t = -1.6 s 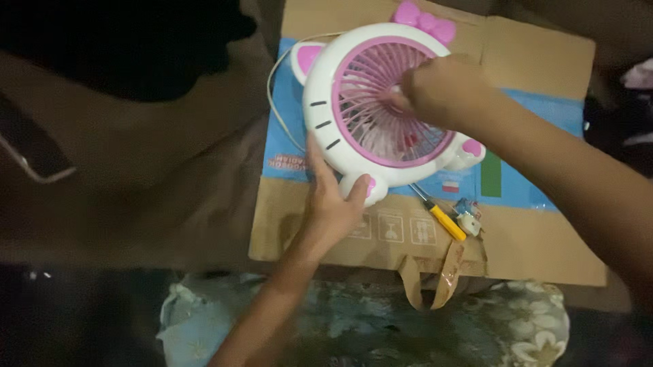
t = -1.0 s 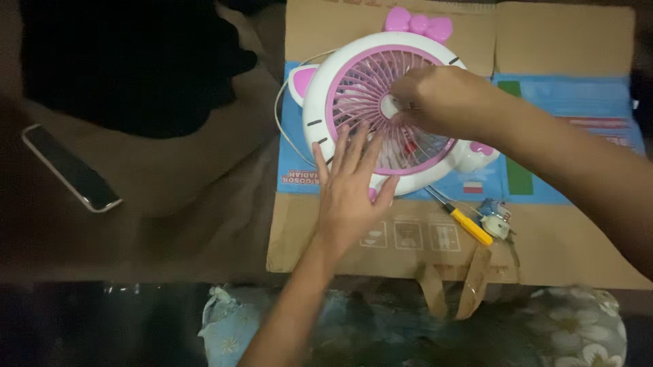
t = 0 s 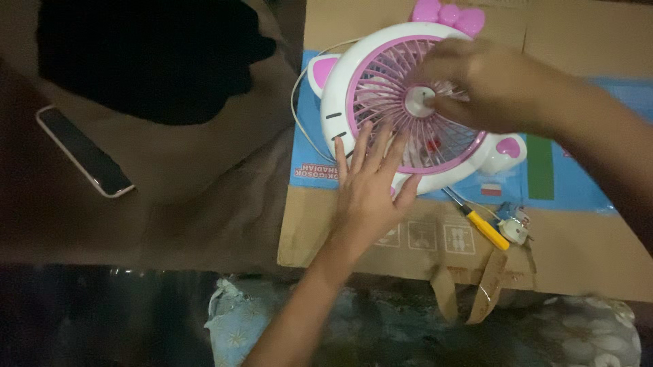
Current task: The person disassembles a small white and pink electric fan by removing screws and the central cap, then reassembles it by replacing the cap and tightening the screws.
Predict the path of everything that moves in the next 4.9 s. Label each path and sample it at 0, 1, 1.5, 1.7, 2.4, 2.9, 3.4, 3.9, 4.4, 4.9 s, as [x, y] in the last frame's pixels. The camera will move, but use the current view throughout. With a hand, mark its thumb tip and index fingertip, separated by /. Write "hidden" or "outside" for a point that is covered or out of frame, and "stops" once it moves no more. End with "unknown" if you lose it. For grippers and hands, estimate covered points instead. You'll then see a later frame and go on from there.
round white plastic cap: [419, 101] [414, 107] [414, 108] [416, 101] [438, 99] [442, 176] [438, 219] [420, 209] [414, 208] [418, 218]
yellow-handled screwdriver: [477, 220] [477, 220] [477, 220] [477, 220] [477, 220] [471, 222] [465, 225] [459, 227] [502, 231] [451, 245]
left hand: [416, 178]/[403, 133] [413, 182]/[399, 139] [413, 183]/[398, 141] [415, 180]/[398, 136] [399, 168]/[368, 120] [427, 191]/[421, 167] [436, 226]/[430, 195] [422, 219]/[413, 184] [418, 217]/[424, 197] [420, 232]/[424, 205]
right hand: [413, 97]/[412, 82] [402, 71]/[435, 88] [415, 122]/[405, 98] [417, 116]/[410, 91] [447, 111]/[439, 87] [462, 183]/[437, 163] [459, 221]/[434, 204] [469, 235]/[475, 218] [503, 237]/[491, 233] [465, 269]/[447, 231]

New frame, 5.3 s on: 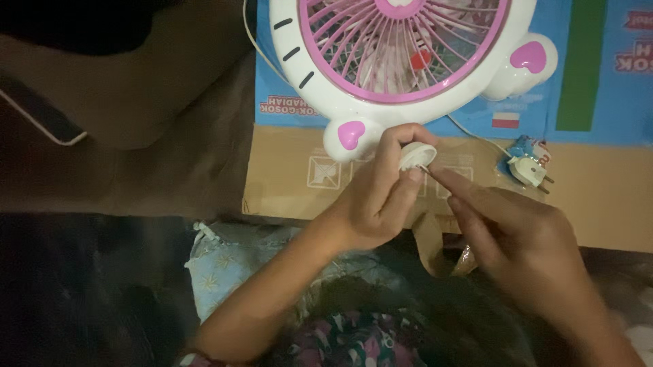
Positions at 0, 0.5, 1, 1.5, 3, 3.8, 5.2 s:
round white plastic cap: [416, 156] [411, 159] [409, 159] [399, 148] [446, 179] [413, 143] [416, 146]
yellow-handled screwdriver: [449, 189] [436, 194] [438, 196] [453, 194] [507, 178] [467, 156] [429, 165]
left hand: [416, 169]/[424, 138] [393, 143]/[425, 146] [390, 139]/[423, 148] [373, 132]/[410, 135] [409, 144]/[457, 192] [394, 139]/[433, 135] [401, 131]/[427, 141]
right hand: [460, 214]/[444, 170] [448, 214]/[433, 176] [451, 216]/[435, 178] [466, 209]/[464, 174] [630, 129]/[570, 178] [419, 162]/[424, 146] [435, 180]/[436, 174]

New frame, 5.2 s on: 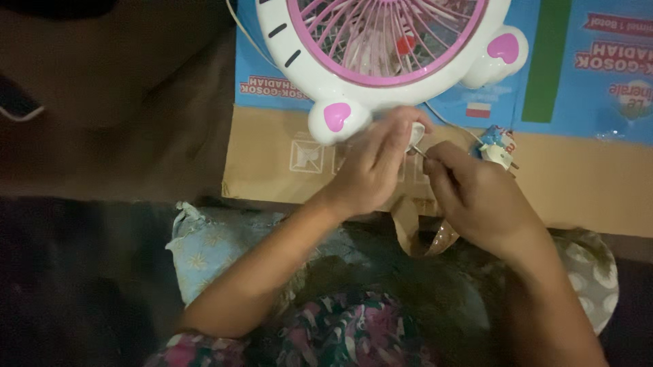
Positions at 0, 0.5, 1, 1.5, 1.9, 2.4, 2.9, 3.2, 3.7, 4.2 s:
round white plastic cap: [415, 136] [412, 136] [423, 146] [417, 143] [418, 144] [417, 137] [408, 146] [408, 154] [404, 157] [405, 162]
yellow-handled screwdriver: [425, 156] [421, 159] [427, 170] [427, 163] [429, 163] [424, 162] [431, 158] [424, 163] [424, 166] [415, 172]
left hand: [402, 119]/[426, 132] [395, 114]/[425, 131] [410, 126]/[428, 140] [403, 114]/[429, 139] [405, 116]/[431, 138] [404, 122]/[424, 132] [398, 119]/[418, 135] [404, 124]/[415, 144] [401, 129]/[413, 151] [407, 136]/[408, 156]
right hand: [431, 171]/[431, 165] [424, 171]/[425, 170] [434, 181]/[439, 180] [432, 176]/[436, 173] [433, 174]/[438, 175] [424, 173]/[430, 168] [434, 172]/[440, 174] [429, 178]/[433, 174] [430, 182]/[426, 174] [424, 186]/[421, 179]

